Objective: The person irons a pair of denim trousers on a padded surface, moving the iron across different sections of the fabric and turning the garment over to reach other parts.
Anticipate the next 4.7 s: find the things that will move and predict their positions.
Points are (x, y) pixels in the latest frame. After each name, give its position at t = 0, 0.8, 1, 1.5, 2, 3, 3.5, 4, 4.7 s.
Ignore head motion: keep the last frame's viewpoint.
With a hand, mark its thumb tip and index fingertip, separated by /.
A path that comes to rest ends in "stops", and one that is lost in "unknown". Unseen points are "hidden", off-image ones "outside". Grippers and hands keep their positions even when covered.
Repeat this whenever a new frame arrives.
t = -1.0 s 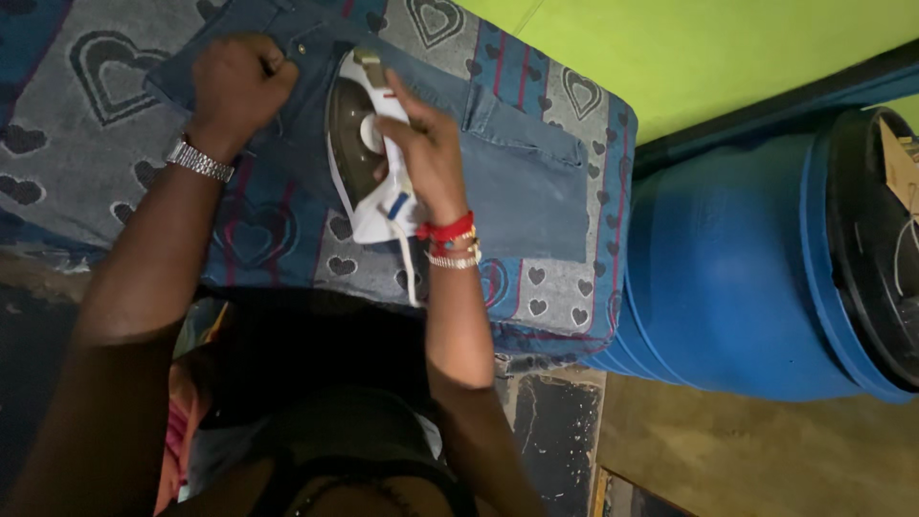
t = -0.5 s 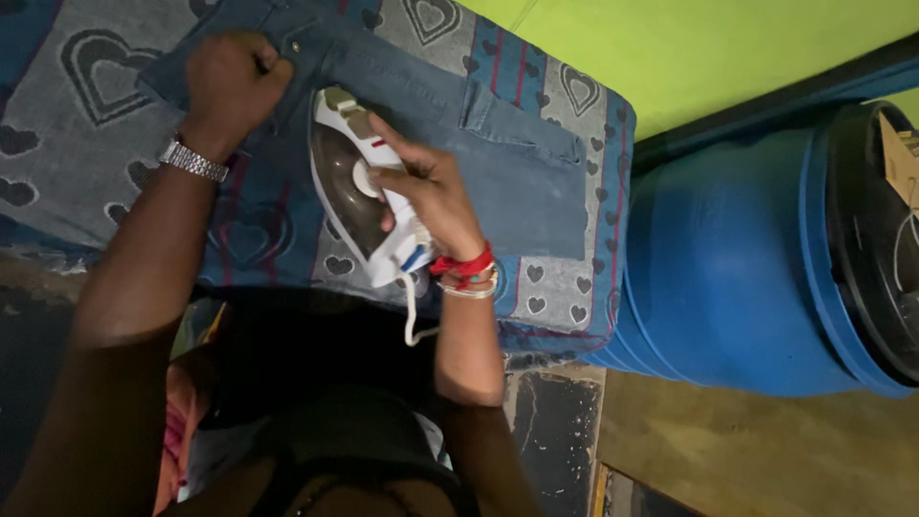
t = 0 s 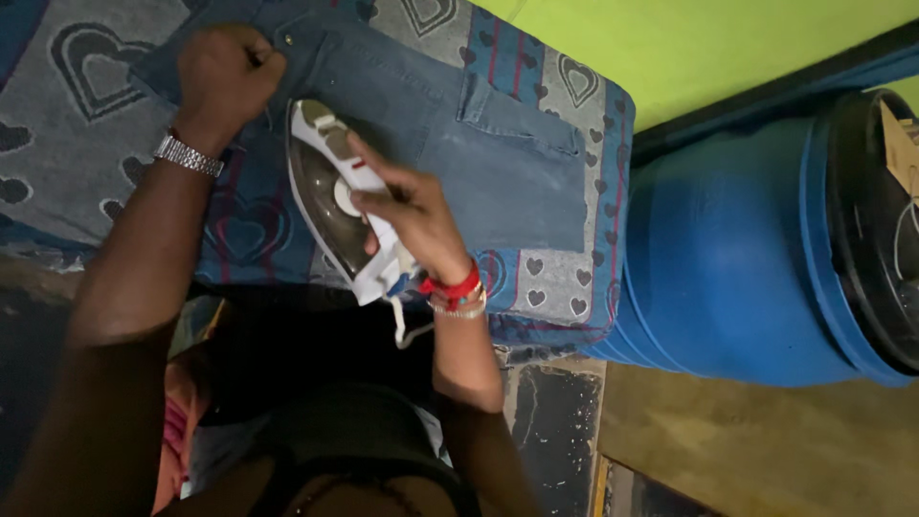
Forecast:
white and brown steam iron: (347, 204) (378, 130) (396, 160) (410, 145) (420, 148) (430, 129) (461, 257) (480, 246) (532, 238)
left hand: (268, 62)/(262, 64) (271, 61)/(269, 61) (295, 76)/(292, 75) (309, 109)/(321, 84) (354, 99)/(350, 52) (362, 114)/(363, 68) (359, 106)/(360, 68) (373, 131)/(368, 80) (415, 155)/(411, 106)
right hand: (353, 196)/(350, 138) (394, 103)/(401, 53) (407, 129)/(413, 82) (422, 112)/(427, 68) (437, 120)/(444, 77) (445, 103)/(462, 62) (495, 264)/(480, 219) (503, 239)/(511, 197) (557, 233)/(574, 199)

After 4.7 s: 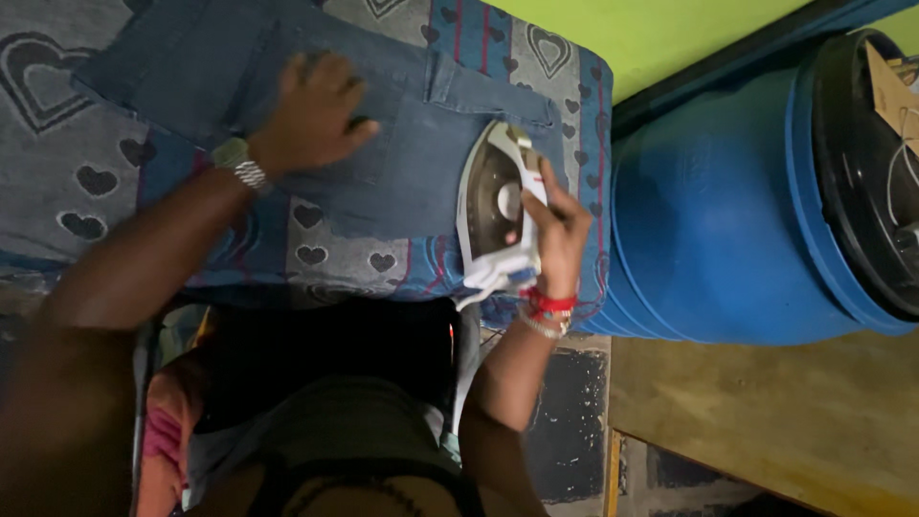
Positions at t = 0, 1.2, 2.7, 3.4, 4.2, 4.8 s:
white and brown steam iron: (501, 205) (554, 194) (589, 149) (634, 77) (629, 75) (617, 66)
left hand: (375, 135)/(364, 84) (470, 237)/(479, 181) (474, 247)/(482, 206) (494, 248)/(505, 188) (499, 248)/(512, 187) (478, 227)/(489, 181)
right hand: (525, 196)/(539, 160) (573, 167)/(598, 141) (605, 125)/(623, 131) (643, 77)/(670, 78) (595, 107)/(604, 114) (588, 115)/(599, 107)

